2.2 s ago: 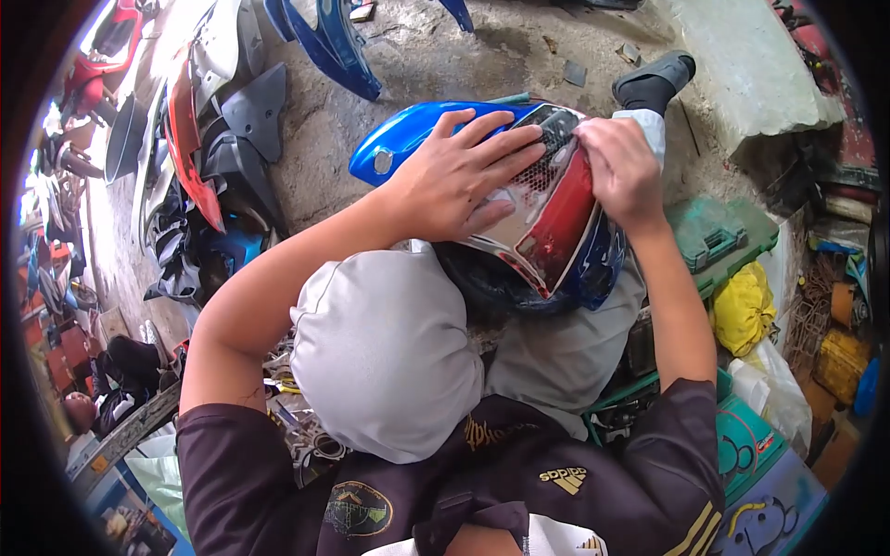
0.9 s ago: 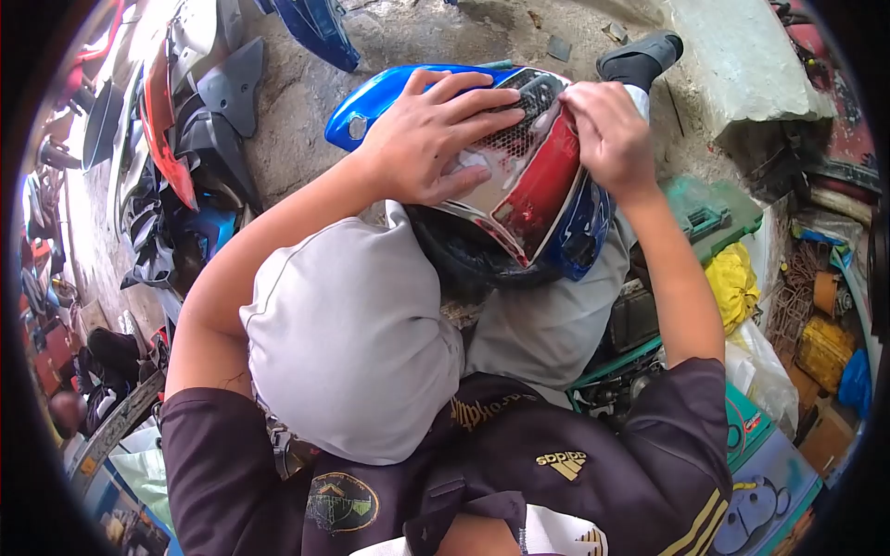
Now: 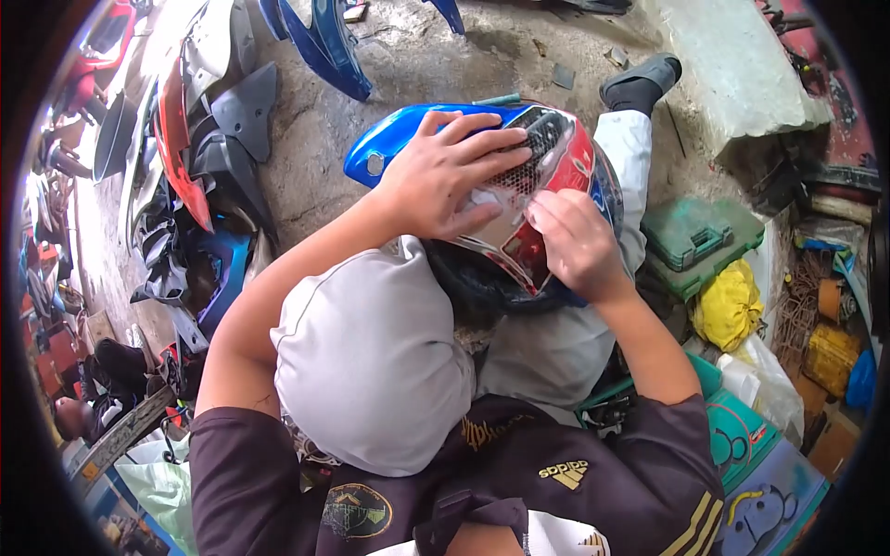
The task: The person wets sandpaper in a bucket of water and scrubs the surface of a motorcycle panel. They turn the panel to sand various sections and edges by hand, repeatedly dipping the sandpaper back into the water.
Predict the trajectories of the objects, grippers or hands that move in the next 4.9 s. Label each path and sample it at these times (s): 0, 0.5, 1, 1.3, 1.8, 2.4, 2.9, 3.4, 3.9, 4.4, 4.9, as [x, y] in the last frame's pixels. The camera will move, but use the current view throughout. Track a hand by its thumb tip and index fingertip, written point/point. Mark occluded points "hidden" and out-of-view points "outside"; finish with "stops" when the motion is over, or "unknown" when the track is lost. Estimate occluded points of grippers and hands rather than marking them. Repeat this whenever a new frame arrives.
red-brown sandpaper piece: [530, 208] [546, 189] [561, 170] [570, 158] [560, 124] [568, 133] [566, 116] hidden hidden hidden hidden
left hand: [490, 208]/[525, 152] [494, 206]/[529, 150] [493, 204]/[531, 148] [498, 202]/[535, 148] [496, 202]/[536, 150] [495, 205]/[534, 151] [499, 202]/[536, 147] [498, 201]/[535, 147] [500, 198]/[536, 144] stops
right hand: [544, 223]/[534, 207] [568, 184]/[563, 172] [572, 162]/[569, 148] [576, 169]/[571, 149] [575, 142]/[564, 119] [577, 149]/[566, 127] [574, 131]/[567, 110] [567, 168]/[565, 144] [552, 204]/[546, 183] [563, 171]/[558, 148] [573, 166]/[570, 137]

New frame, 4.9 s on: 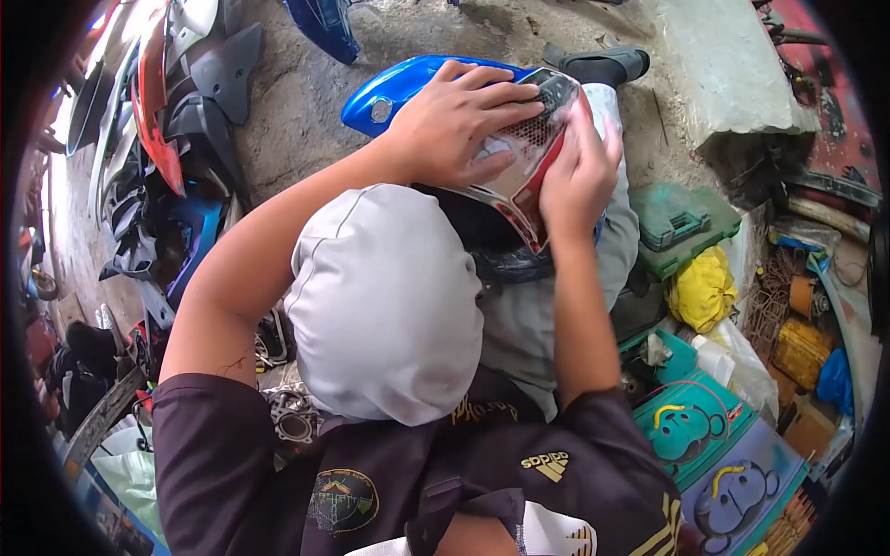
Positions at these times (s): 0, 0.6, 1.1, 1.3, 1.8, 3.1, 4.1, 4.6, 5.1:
left hand: [499, 152]/[537, 107] [499, 147]/[539, 102] [498, 145]/[536, 102] [501, 143]/[538, 102] [507, 135]/[540, 97] [510, 134]/[542, 94] unknown
right hand: [574, 134]/[572, 106] [576, 124]/[570, 101] [539, 176]/[540, 157] [550, 179]/[550, 157] [555, 188]/[547, 166] [546, 182]/[546, 166] [553, 184]/[541, 171] [549, 187]/[542, 168] [555, 180]/[553, 161]

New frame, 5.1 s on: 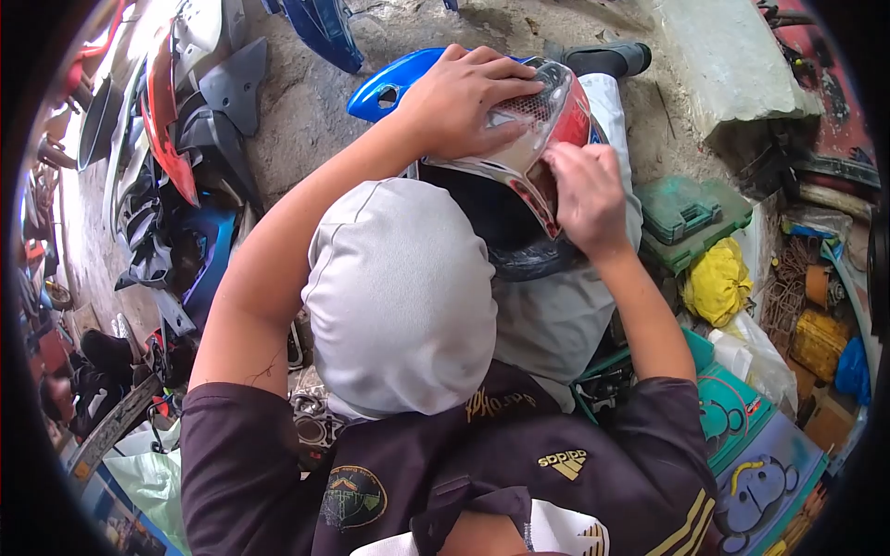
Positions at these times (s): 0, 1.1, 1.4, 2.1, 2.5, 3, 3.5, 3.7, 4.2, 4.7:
blue, red and silver motorcycle panel: [526, 133] [529, 136] [527, 134] [534, 134] [535, 135] [536, 136] [536, 129] [528, 131] [521, 140] [504, 145]
red-brown sandpaper piece: hidden [564, 130] hidden hidden hidden hidden [582, 87] [552, 140] hidden hidden
left hand: [513, 125]/[537, 85] [514, 128]/[542, 87] [510, 127]/[539, 86] [509, 134]/[541, 89] [509, 137]/[541, 90] [513, 135]/[541, 91] [519, 130]/[535, 88] [514, 128]/[523, 87] [494, 154]/[520, 106] [477, 158]/[512, 118]
right hand: [556, 172]/[552, 153] [572, 145]/[567, 127] [571, 152]/[565, 131] [558, 182]/[549, 162] [547, 192]/[540, 168] [579, 142]/[572, 124] [587, 99]/[583, 89] [561, 150]/[557, 138] [558, 155]/[556, 142] [556, 156]/[551, 138]

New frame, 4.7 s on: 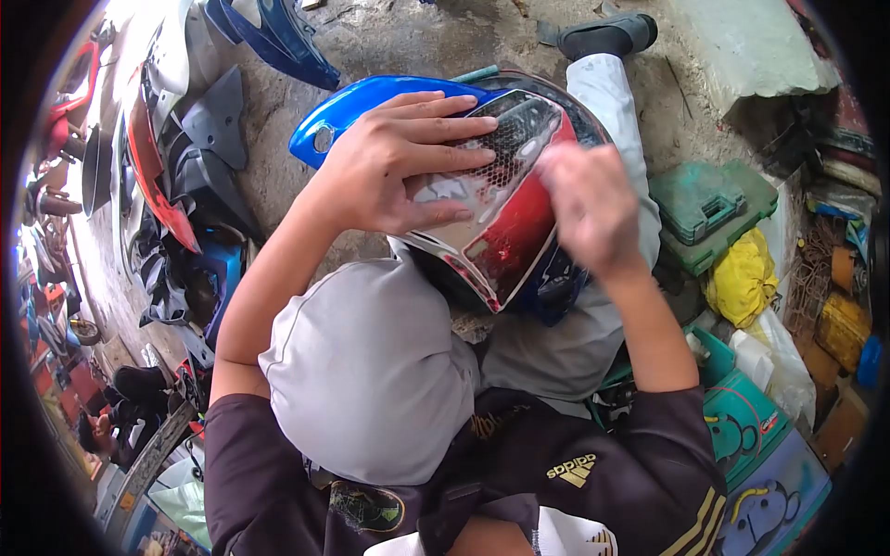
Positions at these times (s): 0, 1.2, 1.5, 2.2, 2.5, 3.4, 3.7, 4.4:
left hand: [451, 210]/[486, 157] [450, 196]/[478, 151] [456, 194]/[480, 148] [456, 190]/[481, 145] [461, 181]/[481, 141] [458, 186]/[484, 152] stops
right hand: [546, 193]/[537, 175] [532, 197]/[523, 182] [537, 183]/[527, 169] [520, 224]/[512, 204] [522, 223]/[511, 206] [545, 201]/[540, 179] [544, 211]/[537, 194] [525, 228]/[519, 217]

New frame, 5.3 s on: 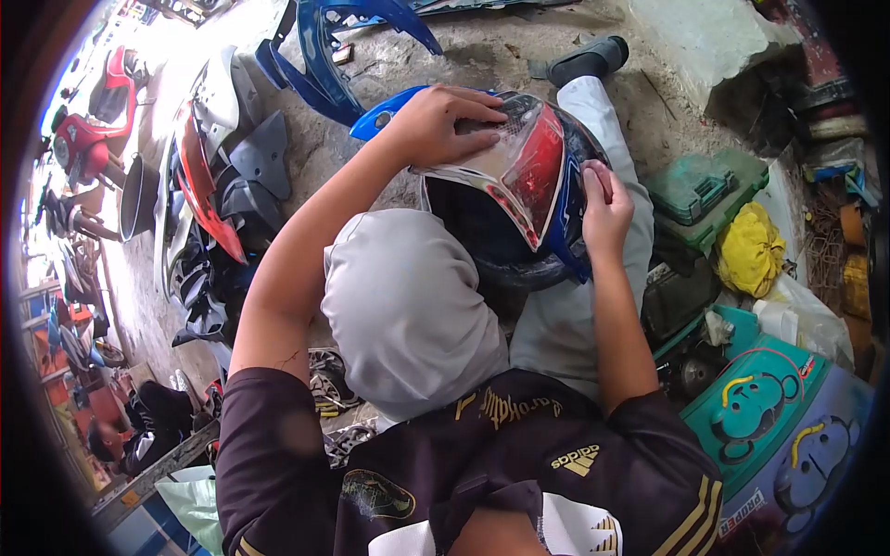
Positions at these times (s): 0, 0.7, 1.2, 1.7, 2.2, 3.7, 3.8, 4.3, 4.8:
blue, red and silver motorcycle panel: [506, 160] [522, 156] [498, 174] [531, 183] [528, 172] [528, 124] [525, 124] [520, 113] [517, 112]
red-brown sandpaper piece: [599, 181] [584, 191] [553, 242] [636, 210] [593, 213] [596, 176] [592, 170] [577, 170] hidden
left hand: [488, 139]/[498, 118] [513, 159]/[481, 104] [504, 154]/[467, 58] [483, 156]/[512, 88] [533, 284]/[523, 216] [498, 79]/[498, 39] [506, 102]/[512, 56] [501, 152]/[535, 99] [480, 166]/[531, 99]
right hand: [585, 170]/[584, 161] [575, 188]/[570, 175] [546, 234]/[534, 217] [635, 201]/[630, 184] [587, 207]/[582, 187] [611, 152]/[615, 135] [605, 147]/[609, 130] [573, 157]/[566, 151] [498, 195]/[501, 201]

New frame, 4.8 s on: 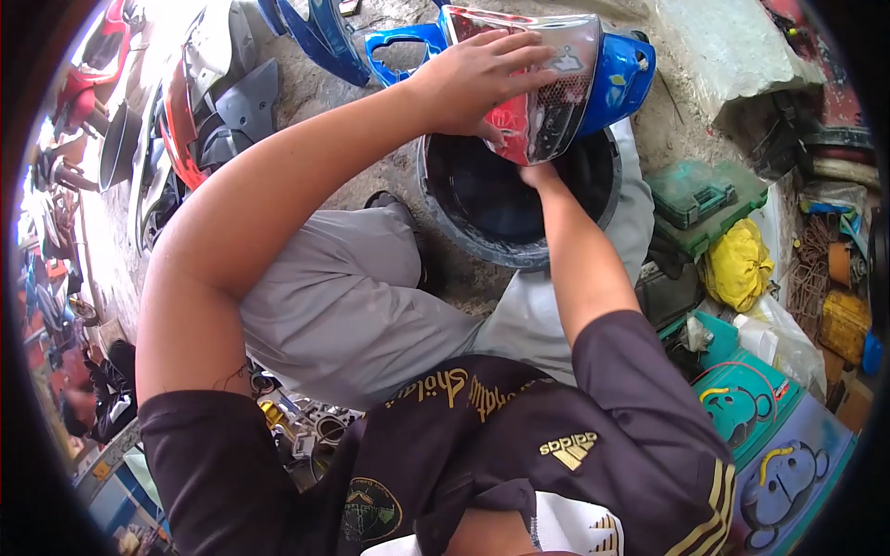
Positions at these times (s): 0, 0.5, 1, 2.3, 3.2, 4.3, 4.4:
blue, red and silver motorcycle panel: [540, 86] [539, 82] [538, 84] [530, 84] [533, 111] [522, 127] [524, 130]
red-brown sandpaper piece: hidden hidden hidden [465, 189] [450, 168] [444, 192] [446, 196]
left hand: [489, 136]/[558, 75] [492, 132]/[559, 70] [493, 131]/[558, 70] [473, 97]/[541, 73] [471, 109]/[522, 101] [375, 32]/[407, 71] [388, 37]/[417, 79]
right hand: [494, 169]/[496, 175] [492, 189]/[494, 190] [505, 185]/[507, 183] [472, 177]/[459, 162] [429, 167]/[431, 155] [430, 173]/[434, 168] [431, 178]/[435, 170]

